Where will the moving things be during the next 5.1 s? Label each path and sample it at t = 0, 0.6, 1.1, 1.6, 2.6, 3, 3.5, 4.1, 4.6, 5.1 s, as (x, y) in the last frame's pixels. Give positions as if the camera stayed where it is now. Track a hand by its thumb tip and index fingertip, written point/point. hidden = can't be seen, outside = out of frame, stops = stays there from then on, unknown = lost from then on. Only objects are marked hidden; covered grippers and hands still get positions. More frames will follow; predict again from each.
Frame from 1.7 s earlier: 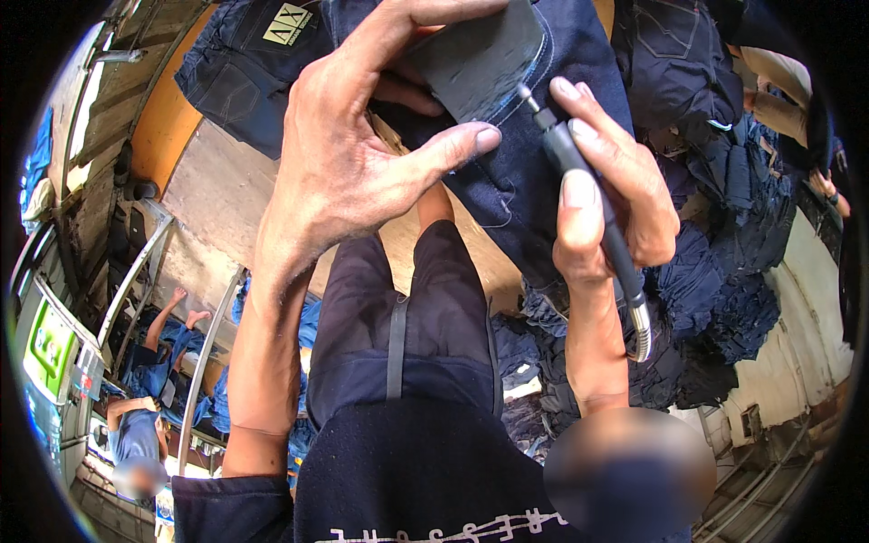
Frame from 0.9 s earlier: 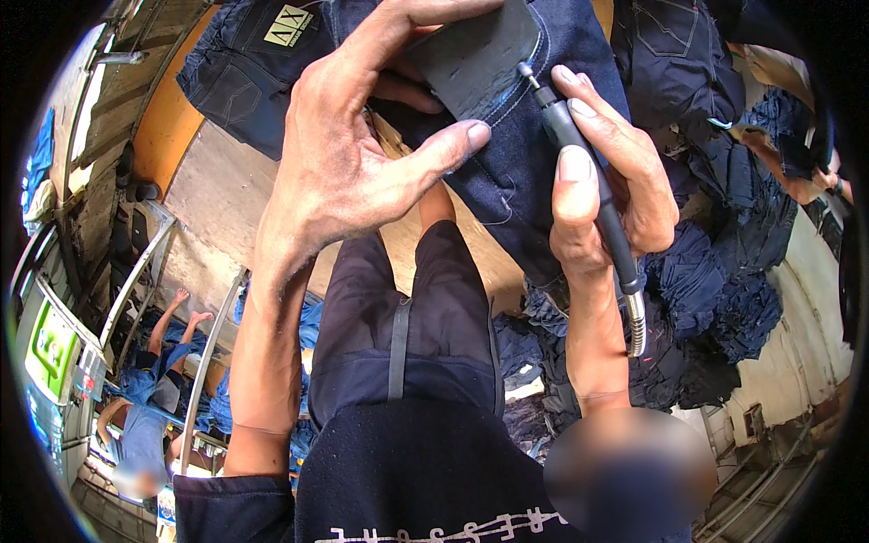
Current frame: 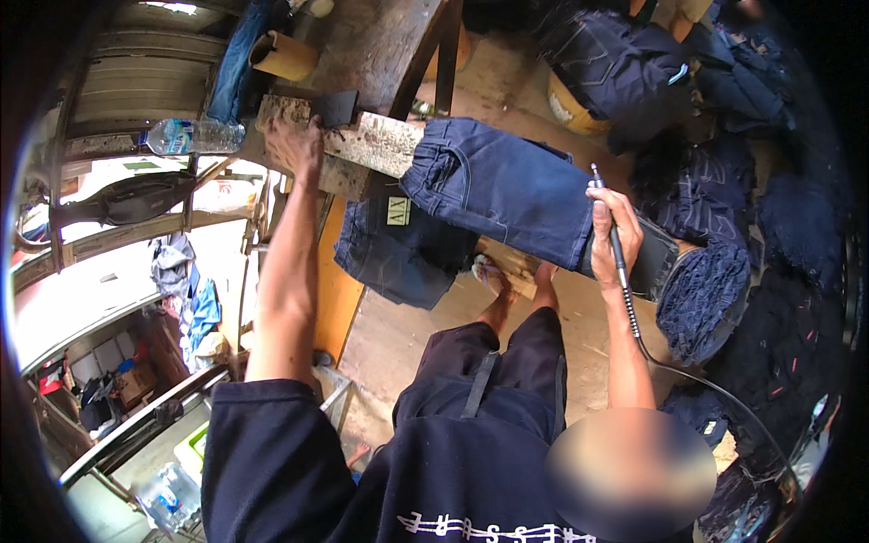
black pen-shaped rotary grinder: (612, 236) (603, 235) (633, 242) (629, 272) (628, 290) (630, 277) (631, 281) (629, 284) (632, 274) (632, 277)
dark denim shorts with AX logo: (502, 187) (502, 187) (507, 188) (516, 206) (531, 222) (531, 216) (529, 213) (527, 213) (517, 213) (518, 215)
left hand: (319, 115)/(276, 107) (459, 213)/(473, 221) (580, 240)/(556, 234) (567, 266)/(550, 274) (565, 273)/(552, 265) (563, 269)/(549, 257) (561, 268)/(549, 272) (555, 273)/(545, 268) (549, 263)/(548, 256) (550, 262)/(549, 254)
right hand: (596, 202)/(594, 193) (568, 216)/(575, 194) (601, 218)/(593, 207) (606, 252)/(602, 238) (606, 275)/(602, 262) (608, 260)/(605, 247) stops

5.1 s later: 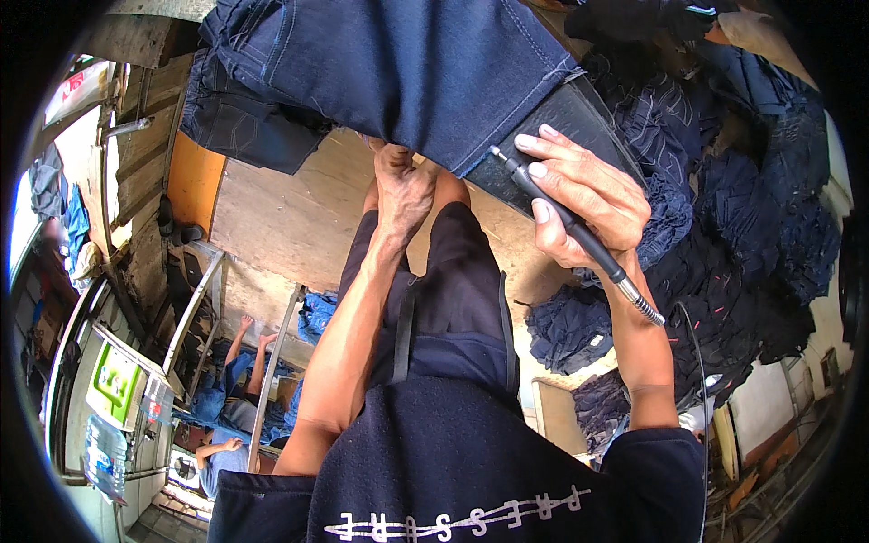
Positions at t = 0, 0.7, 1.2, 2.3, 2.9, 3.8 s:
black pen-shaped rotary grinder: (576, 228) (592, 213) (602, 198) (583, 227) (475, 192) (660, 162)
dark denim shorts with AX logo: (394, 68) (394, 64) (397, 65) (397, 71) (378, 18) (414, 32)
left hand: (440, 144)/(442, 132) (438, 143)/(441, 136) (440, 146)/(438, 132) (443, 143)/(440, 133) (291, 53)/(277, 84) outside
right hand: (540, 193)/(535, 170) (558, 170)/(558, 148) (570, 154)/(577, 126) (557, 182)/(549, 159) (458, 167)/(454, 152) (613, 89)/(644, 79)

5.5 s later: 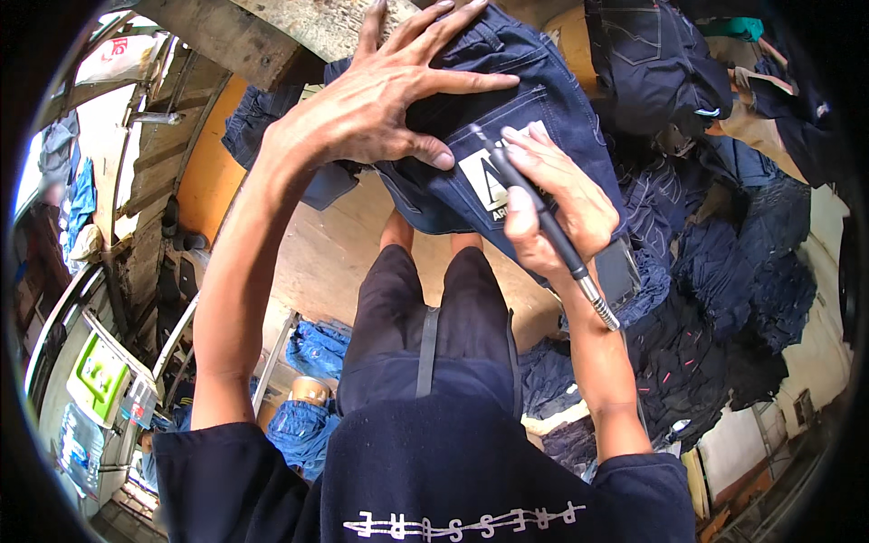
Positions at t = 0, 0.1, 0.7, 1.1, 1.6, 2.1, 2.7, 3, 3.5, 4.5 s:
black pen-shaped rotary grinder: (546, 220) (539, 218) (514, 206) (517, 204) (548, 186) (538, 191) (548, 188) (558, 175) (560, 175) (629, 192)
dark denim shorts with AX logo: (496, 143) (493, 143) (487, 117) (486, 117) (488, 115) (491, 115) (491, 116) (492, 113) (493, 115) (495, 130)
left hand: (448, 173)/(508, 90) (449, 166)/(516, 80) (428, 151)/(516, 41) (426, 157)/(513, 42) (450, 151)/(512, 41) (450, 153)/(518, 40) (447, 150)/(511, 39) (447, 146)/(522, 37) (436, 146)/(517, 39) (452, 131)/(506, 48)
right hand: (530, 189)/(528, 155) (513, 186)/(511, 156) (485, 176)/(477, 153) (490, 173)/(482, 149) (528, 158)/(522, 124) (518, 160)/(510, 129) (530, 155)/(524, 123) (541, 150)/(541, 114) (543, 146)/(540, 113) (655, 170)/(642, 119)

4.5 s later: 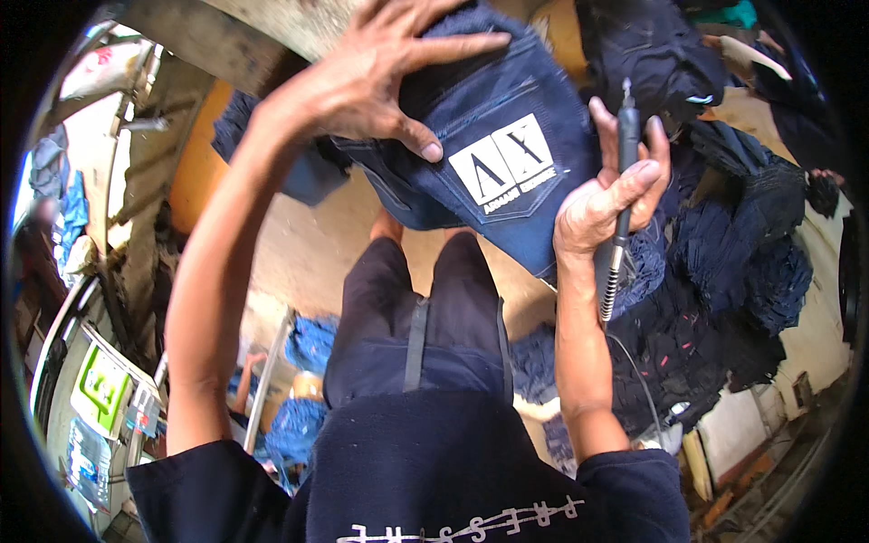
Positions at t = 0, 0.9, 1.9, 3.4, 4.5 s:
black pen-shaped rotary grinder: (625, 197) (613, 231) (600, 261) (535, 231) (556, 202)
dark denim shorts with AX logo: (489, 136) (484, 149) (510, 159) (503, 154) (495, 155)
left hand: (446, 138)/(498, 51) (333, 76)/(304, 68) (471, 99)/(461, 40) (428, 173)/(511, 83) (440, 185)/(516, 73)
right hand: (650, 176)/(637, 122) (596, 186)/(612, 177) (579, 217)/(591, 191) (494, 199)/(490, 178) (521, 168)/(514, 138)

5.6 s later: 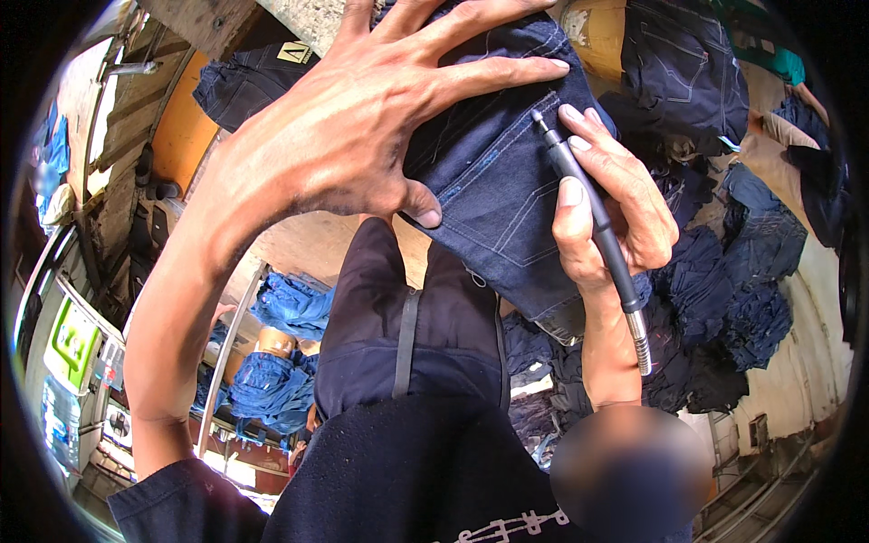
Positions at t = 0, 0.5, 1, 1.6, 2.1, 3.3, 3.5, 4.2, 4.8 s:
black pen-shaped rotary grinder: (602, 228) (608, 239) (579, 368) (548, 394) (539, 409) (545, 377) (569, 351) (581, 385) (462, 319)
dark denim shorts with AX logo: (509, 176) (506, 160) (477, 71) outside (543, 300) (289, 86) stops
dark denim shorts: hidden hidden (592, 292) (592, 292) (592, 292) (592, 292) (594, 286) (596, 314) (557, 145)
left hand: (427, 198)/(563, 69) (432, 170)/(547, 61) (468, 26)/outside outside (538, 330)/(544, 324) (379, 281)/(393, 251) (418, 313)/(435, 284) (612, 327)/(641, 330) (543, 17)/(577, 39)
right hand: (573, 179)/(575, 138) (591, 183)/(595, 141) (612, 359)/(605, 323) (573, 381)/(575, 370) (560, 398)/(563, 382) (562, 358)/(567, 362) (591, 328)/(598, 339) (588, 369)/(609, 381) (434, 312)/(503, 314)

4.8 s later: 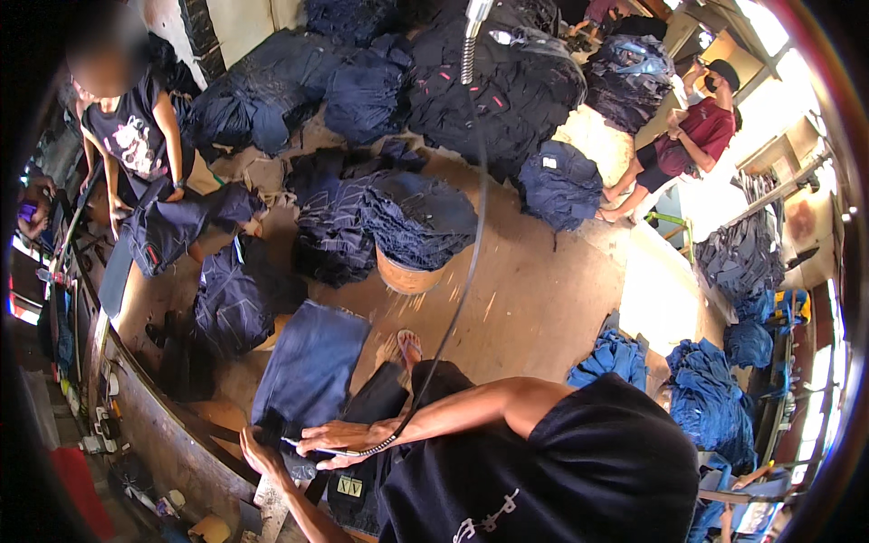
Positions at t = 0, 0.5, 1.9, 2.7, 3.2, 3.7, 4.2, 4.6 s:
black pen-shaped rotary grinder: (323, 448) (323, 352) (298, 411) (295, 403) (299, 355) (306, 415) stops
small black backing plate: (250, 518) (250, 518) (253, 511) (275, 431) (278, 442) stops
dark denim shorts: (310, 377) (308, 394) (322, 382) (324, 385) (327, 395) (321, 374) stops
left hand: (262, 437)/(259, 427) (309, 401)/(281, 400) (253, 506)/(251, 532) (276, 431)/(261, 424) (302, 438)/(283, 434) (305, 438)/(278, 433) stops
right hand: (324, 458)/(304, 446) (316, 372)/(305, 353) (296, 411)/(286, 422) (286, 413)/(273, 421) (277, 365)/(268, 361) (303, 422)/(292, 423) stops

